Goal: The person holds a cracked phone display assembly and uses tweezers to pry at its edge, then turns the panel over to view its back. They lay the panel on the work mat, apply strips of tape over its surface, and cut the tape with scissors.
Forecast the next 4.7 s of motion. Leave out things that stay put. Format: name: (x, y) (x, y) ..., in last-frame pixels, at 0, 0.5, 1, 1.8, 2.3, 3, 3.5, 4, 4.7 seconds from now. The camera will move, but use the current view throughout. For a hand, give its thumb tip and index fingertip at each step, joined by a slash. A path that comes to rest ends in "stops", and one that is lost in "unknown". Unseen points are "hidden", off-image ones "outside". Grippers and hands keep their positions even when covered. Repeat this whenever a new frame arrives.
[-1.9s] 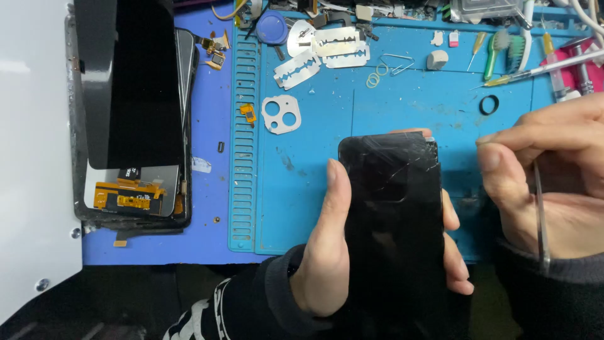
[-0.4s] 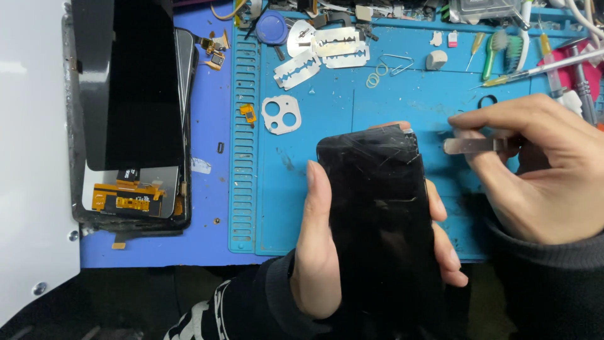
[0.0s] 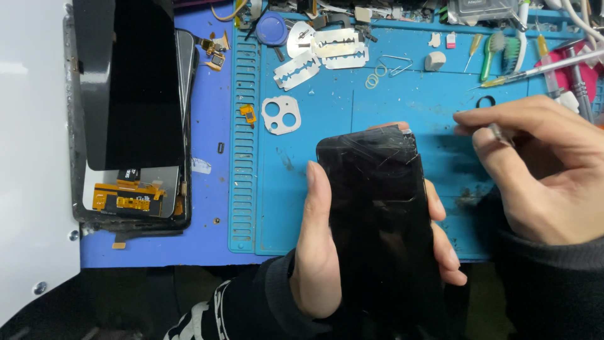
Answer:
cracked black phone display panel: (381, 234) (385, 234) (392, 238) (393, 237) (393, 236) (399, 237) stops
flat steel scalpel: (500, 135) (513, 144) (523, 150) (525, 142) (529, 138) (534, 138) (531, 138) (536, 145) (539, 139)
left hand: (306, 170)/(412, 169) (310, 165)/(409, 162) (324, 166)/(436, 199) (322, 170)/(429, 206) (325, 169)/(427, 194) (331, 169)/(446, 194) (334, 171)/(434, 192) (340, 171)/(432, 175) (342, 168)/(438, 158)
right hand: (483, 131)/(470, 112) (571, 123)/(531, 128) (580, 155)/(550, 154) (515, 148)/(541, 133) (530, 139)/(546, 128) (532, 125)/(538, 126) (522, 123)/(533, 122) (517, 137)/(540, 128) (529, 131)/(547, 125)

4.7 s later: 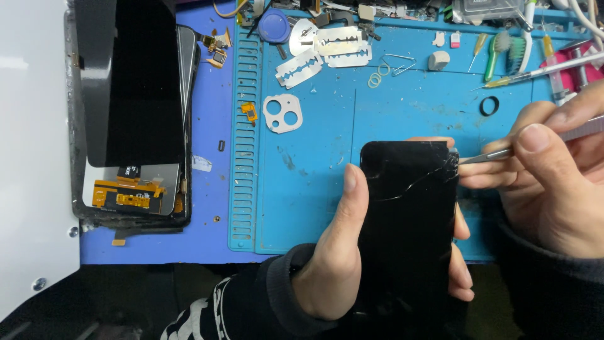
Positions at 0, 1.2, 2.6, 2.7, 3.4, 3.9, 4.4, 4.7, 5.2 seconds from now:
flat steel scalpel: (545, 142) (545, 146) (549, 147) (548, 146) (548, 146) (546, 145) (547, 144) (560, 138) (491, 253)
left hand: (347, 167)/(443, 159) (344, 167)/(443, 157) (347, 165)/(447, 152) (347, 166)/(451, 160) (345, 173)/(436, 184) (346, 166)/(446, 205) (346, 165)/(449, 158) (338, 173)/(439, 229) (334, 167)/(439, 236)
right hand: (536, 134)/(555, 128) (533, 134)/(557, 130) (537, 135)/(561, 133) (537, 131)/(561, 129) (534, 134)/(562, 132) (536, 133)/(560, 129) (532, 136)/(555, 137) (556, 133)/(569, 130) (479, 210)/(456, 177)

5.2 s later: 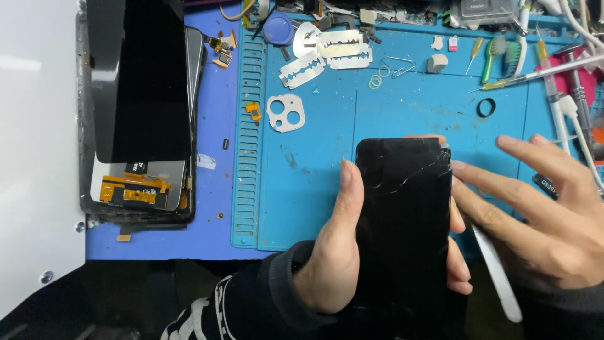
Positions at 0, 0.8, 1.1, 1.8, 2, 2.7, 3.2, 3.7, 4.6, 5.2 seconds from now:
cracked black phone display panel: (402, 234) (397, 234) (400, 235) (389, 239) (390, 228) (397, 248) (396, 254) (399, 253) (377, 241) (362, 229)
flat steel scalpel: (489, 255) (524, 272) (542, 223) (506, 188) (535, 177) (515, 182) (514, 186) (479, 202) (502, 187) (502, 187)
left hand: (334, 171)/(436, 236) (332, 174)/(427, 234) (333, 168)/(439, 211) (327, 165)/(413, 164) (318, 159)/(423, 158) (310, 194)/(432, 227) (314, 200)/(435, 229) (316, 203)/(441, 233) (279, 226)/(416, 226) (295, 261)/(315, 152)
right hand: (476, 214)/(453, 181) (464, 237)/(448, 179) (490, 195)/(498, 130) (506, 186)/(498, 170) (526, 170)/(529, 160) (522, 194)/(519, 179) (531, 200)/(532, 194) (478, 212)/(497, 203) (416, 273)/(433, 270) (469, 205)/(443, 216)

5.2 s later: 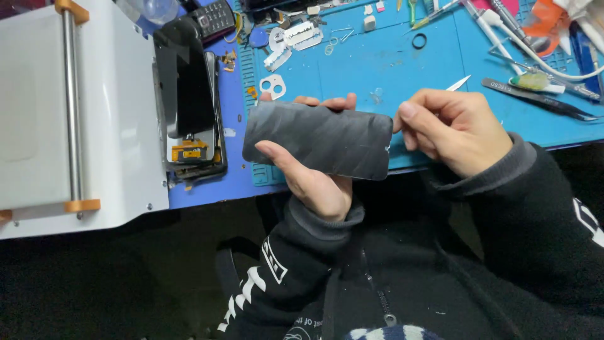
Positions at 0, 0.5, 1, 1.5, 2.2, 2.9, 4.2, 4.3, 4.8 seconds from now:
cracked black phone display panel: (319, 141) (330, 127) (333, 122) (344, 122) (337, 129) (341, 132) (367, 108) (368, 107) (363, 98)
left hand: (254, 148)/(266, 92) (308, 130)/(273, 78) (273, 140)/(279, 77) (302, 145)/(283, 85) (307, 127)/(301, 84) (339, 127)/(311, 83) (369, 164)/(306, 44) (374, 161)/(275, 35) (355, 146)/(257, 78)
right hand: (409, 106)/(400, 127) (414, 102)/(409, 112) (415, 94)/(414, 104) (433, 88)/(435, 101) (418, 94)/(417, 105) (418, 95)/(416, 105) (475, 76)/(429, 78) (452, 91)/(430, 87) (453, 88)/(437, 98)

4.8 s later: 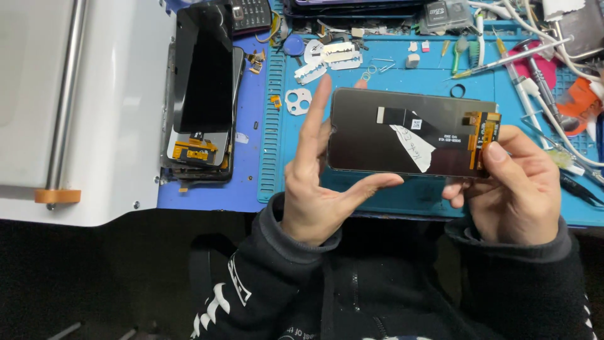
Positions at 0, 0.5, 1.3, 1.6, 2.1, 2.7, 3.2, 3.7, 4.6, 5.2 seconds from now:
cracked black phone display panel: (413, 133) (421, 132) (419, 140) (413, 137) (418, 135) (431, 160) (449, 162) (345, 94) (371, 109) (413, 154)
left hand: (399, 182)/(322, 88) (398, 190)/(327, 93) (402, 185)/(336, 98) (401, 176)/(334, 89) (388, 164)/(331, 87) (386, 169)/(385, 138) (425, 233)/(422, 119) (383, 173)/(332, 98) (378, 183)/(317, 98) (404, 200)/(381, 111)
right hand: (499, 146)/(479, 150) (503, 143)/(481, 149) (546, 140)/(495, 141) (539, 144)/(489, 139) (526, 146)/(501, 139) (525, 165)/(527, 118) (519, 177)/(537, 120) (496, 163)/(500, 117) (445, 105)/(442, 89) (473, 139)/(453, 116)

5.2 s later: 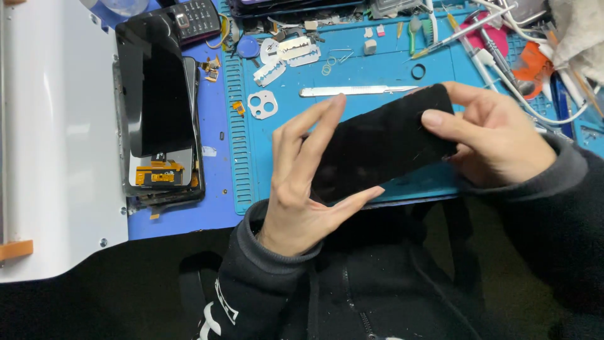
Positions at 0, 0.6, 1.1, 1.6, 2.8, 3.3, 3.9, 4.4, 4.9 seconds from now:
cracked black phone display panel: (379, 144) (381, 152) (358, 141) stops
roll of cream masking tape: hidden hidden hidden hidden hidden hidden (380, 174) (392, 144) (385, 160)
left hand: (377, 192)/(335, 109) (393, 190)/(368, 111) (393, 183)/(367, 106) (402, 175)/(377, 105) (362, 147)/(353, 108) (352, 153)/(352, 130) (364, 228)/(331, 187) (333, 186)/(309, 177) (376, 204)/(359, 155)
right hand: (432, 119)/(409, 100) (442, 143)/(430, 102) outside outside unknown

